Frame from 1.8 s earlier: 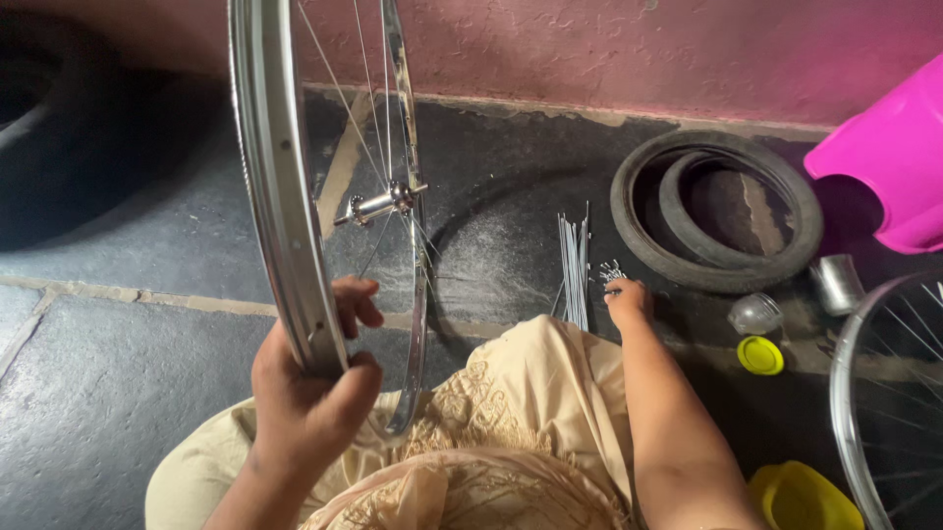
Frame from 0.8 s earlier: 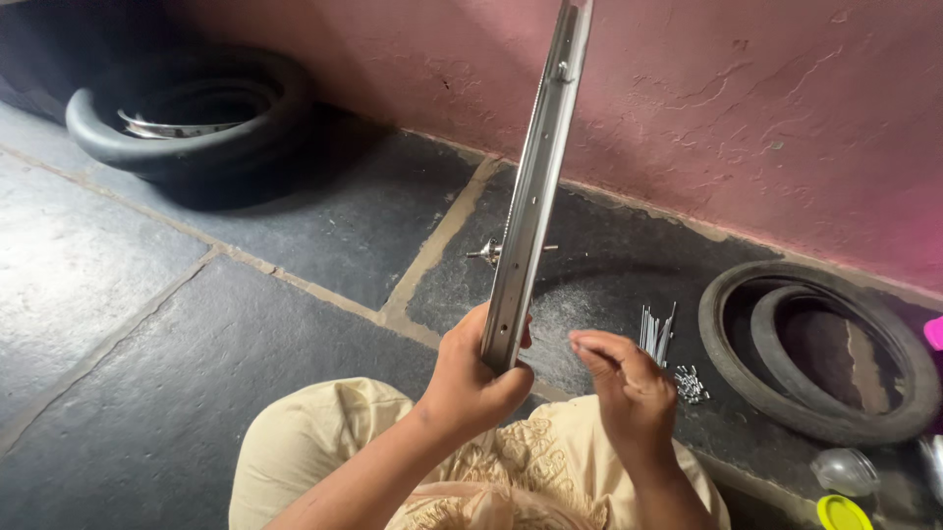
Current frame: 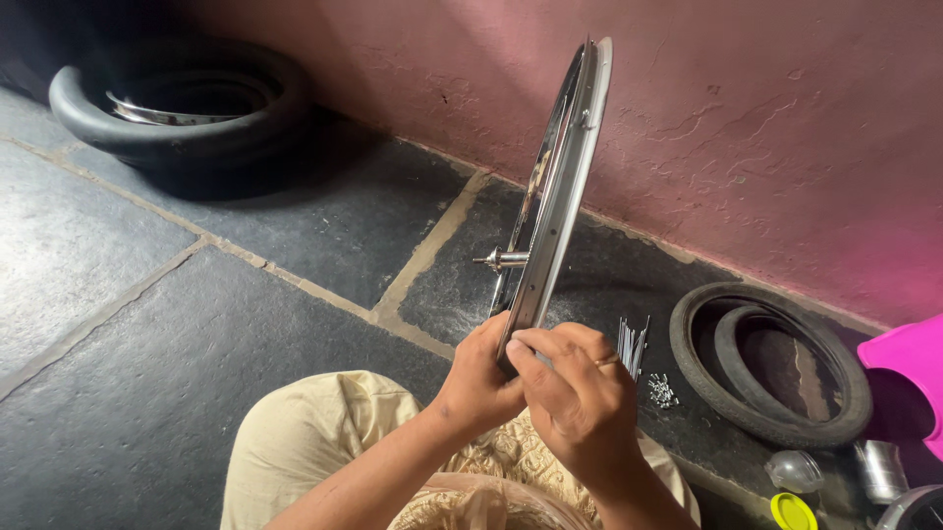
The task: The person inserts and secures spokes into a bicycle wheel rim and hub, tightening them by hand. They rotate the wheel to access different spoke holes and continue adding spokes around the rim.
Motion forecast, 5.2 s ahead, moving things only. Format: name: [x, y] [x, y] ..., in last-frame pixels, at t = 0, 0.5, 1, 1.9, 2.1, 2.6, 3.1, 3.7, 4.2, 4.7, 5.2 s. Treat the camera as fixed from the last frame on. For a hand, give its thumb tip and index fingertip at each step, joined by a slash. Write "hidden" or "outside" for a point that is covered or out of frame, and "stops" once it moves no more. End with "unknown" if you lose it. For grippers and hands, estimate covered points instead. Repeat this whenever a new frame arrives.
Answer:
silver bicycle wheel with hub and spokes: [545, 238] [540, 240] [540, 240] [539, 240] [539, 240] [531, 240] [532, 241] [514, 243] [513, 227] [535, 215] [532, 246]
small metal spoke nipple: [510, 342] [507, 351] [502, 351] [506, 354] [503, 355] [502, 355] [501, 357] [475, 365] hidden hidden hidden
left hand: [537, 359]/[531, 330] [533, 369]/[531, 339] [533, 368]/[529, 344] [526, 370]/[538, 338] [531, 363]/[531, 343] [515, 364]/[522, 343] [521, 376]/[524, 351] [490, 389]/[505, 352] [499, 309]/[498, 264] [507, 347]/[495, 319] [532, 344]/[526, 311]
right hand: [532, 371]/[517, 347] [512, 371]/[550, 328] [507, 358]/[537, 332] [498, 369]/[548, 333] [498, 356]/[541, 333] [494, 367]/[533, 335] [491, 371]/[534, 345] [520, 286]/[532, 297] [509, 300]/[513, 308] [545, 309]/[531, 315] [552, 318]/[538, 326]

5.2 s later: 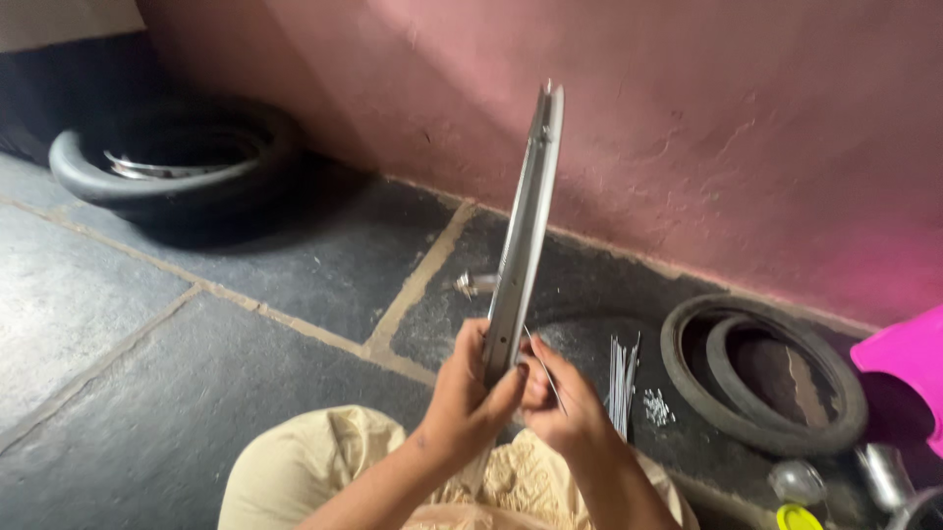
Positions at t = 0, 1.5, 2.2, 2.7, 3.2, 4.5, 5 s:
silver bicycle wheel with hub and spokes: [516, 272] [510, 273] [485, 285] [484, 284] [514, 267] [531, 271] [525, 273]
small metal spoke nipple: hidden hidden hidden hidden [597, 370] [504, 384] [494, 385]
left hand: [521, 369]/[512, 336] [513, 393]/[507, 361] [447, 420]/[465, 351] [433, 445]/[452, 371] [506, 410]/[512, 355] [525, 398]/[522, 369] [525, 400]/[521, 369]
right hand: [542, 341]/[530, 350] [513, 327]/[502, 338] [643, 430]/[644, 422] [626, 418]/[627, 411] [602, 373]/[609, 360] [493, 393]/[523, 360] [495, 402]/[518, 355]

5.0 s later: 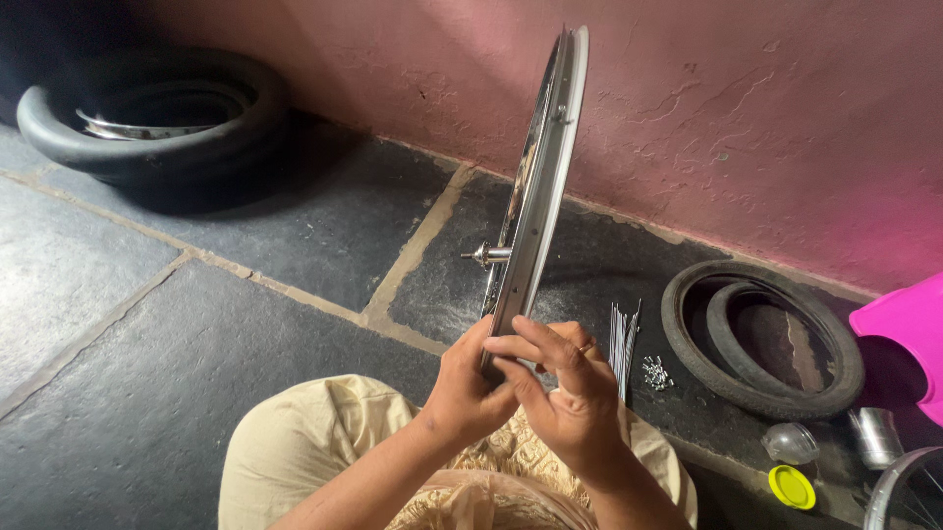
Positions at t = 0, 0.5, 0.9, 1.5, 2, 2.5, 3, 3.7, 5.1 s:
silver bicycle wheel with hub and spokes: [528, 238] [523, 238] [521, 237] [510, 239] [510, 243] [505, 211] [509, 211] [523, 235] [489, 253]
small metal spoke nipple: [495, 353] [494, 354] [491, 355] [478, 359] [473, 368] hidden hidden hidden hidden
left hand: [525, 367]/[522, 337] [514, 369]/[522, 325] [521, 368]/[521, 329] [498, 382]/[505, 341] [483, 392]/[500, 345] [504, 289]/[479, 232] [505, 319]/[487, 279] [517, 356]/[502, 328] [489, 392]/[501, 336]
right hand: [496, 370]/[520, 323] [487, 364]/[528, 316] [493, 365]/[530, 314] [518, 354]/[561, 312] [517, 277]/[527, 290] [517, 297]/[518, 306] [523, 343]/[507, 342] [529, 308]/[521, 315] [501, 341]/[495, 343]

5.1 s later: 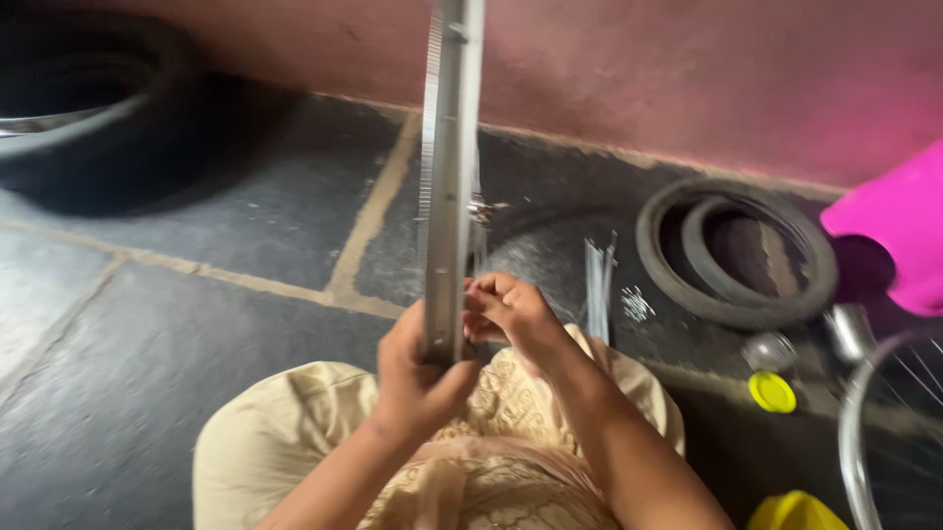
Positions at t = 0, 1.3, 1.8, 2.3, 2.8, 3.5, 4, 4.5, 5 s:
silver bicycle wheel with hub and spokes: [449, 206] [439, 195] [480, 175] [486, 183] [497, 182] [494, 183] [491, 181] [486, 187] [494, 187]
small metal spoke nipple: hidden hidden [577, 274] [480, 314] [479, 315] [477, 319] [497, 314] [517, 308] [487, 328]
left hand: [467, 354]/[471, 295] [457, 373]/[458, 333] [487, 331]/[479, 305] [502, 317]/[495, 278] [512, 312]/[503, 281] [514, 312]/[502, 282] [503, 323]/[494, 280] [495, 330]/[490, 277] [511, 331]/[497, 277]
right hand: [478, 296]/[473, 299] [634, 310]/[640, 312] [579, 281]/[580, 270] [483, 324]/[481, 311] [489, 329]/[488, 314] [483, 327]/[487, 313] [474, 351]/[479, 314] [521, 324]/[517, 311] [502, 364]/[487, 346]

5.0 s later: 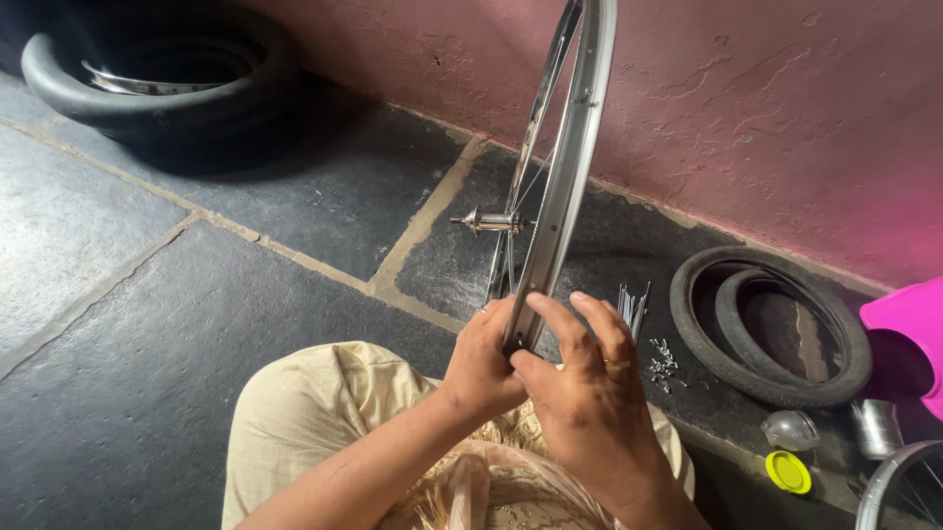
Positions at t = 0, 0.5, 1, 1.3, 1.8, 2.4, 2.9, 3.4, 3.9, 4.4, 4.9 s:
silver bicycle wheel with hub and spokes: [547, 216] [545, 212] [544, 213] [544, 213] [545, 213] [544, 214] [543, 215] [542, 216] [542, 216] [525, 215] [501, 219]
small metal spoke nipple: [519, 343] [591, 343] [530, 348] [513, 342] [512, 347] [514, 343] [518, 346] [509, 341] [505, 345] [490, 353] [469, 358]
left hand: [536, 354]/[532, 300] [525, 349]/[529, 293] [540, 348]/[532, 303] [536, 348]/[534, 316] [535, 348]/[533, 317] [537, 348]/[533, 311] [535, 350]/[531, 306] [531, 350]/[530, 308] [534, 351]/[528, 308] [520, 353]/[509, 329] [488, 366]/[496, 337]
right hand: [527, 380]/[516, 359] [590, 354]/[594, 339] [527, 366]/[535, 353] [516, 356]/[521, 346] [513, 357]/[521, 351] [524, 360]/[511, 339] [504, 358]/[526, 338] [506, 367]/[513, 338] [499, 361]/[504, 347] [505, 362]/[533, 329] [505, 256]/[518, 260]

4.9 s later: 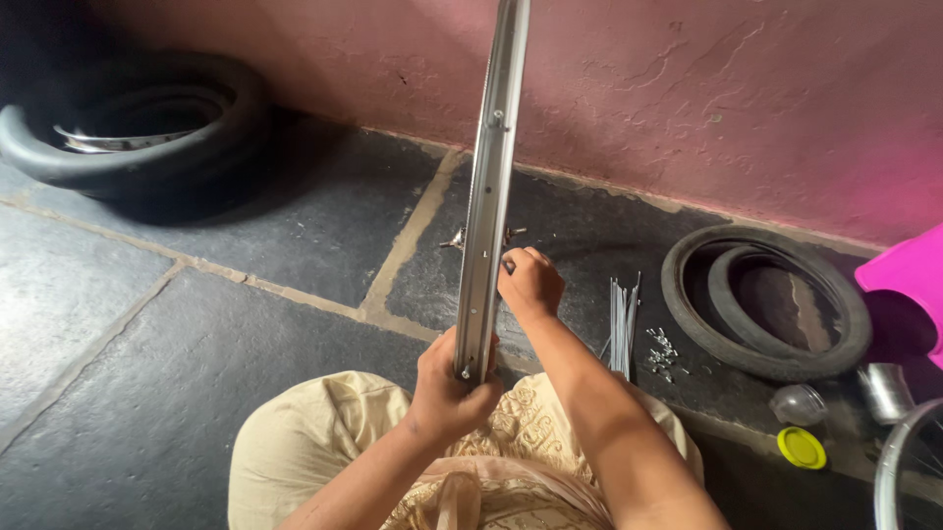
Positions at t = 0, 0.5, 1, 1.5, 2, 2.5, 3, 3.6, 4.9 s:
silver bicycle wheel with hub and spokes: [483, 228] [495, 218] [505, 189] [530, 219] [553, 229] [560, 225] [573, 243] [537, 231] [514, 231]
left hand: [485, 378]/[490, 348] [493, 334]/[499, 300] [503, 319]/[487, 289] [543, 305]/[522, 270] [558, 339]/[535, 306] [546, 356]/[518, 335] [553, 363]/[519, 340] [536, 353]/[505, 332] [518, 377]/[517, 318]
right hand: [495, 263]/[508, 265] [501, 271]/[505, 276] [518, 289]/[502, 293] [558, 316]/[559, 331] [563, 298]/[545, 301] [542, 277]/[542, 287] [551, 290]/[542, 290] [540, 293]/[534, 293] [513, 293]/[499, 294]

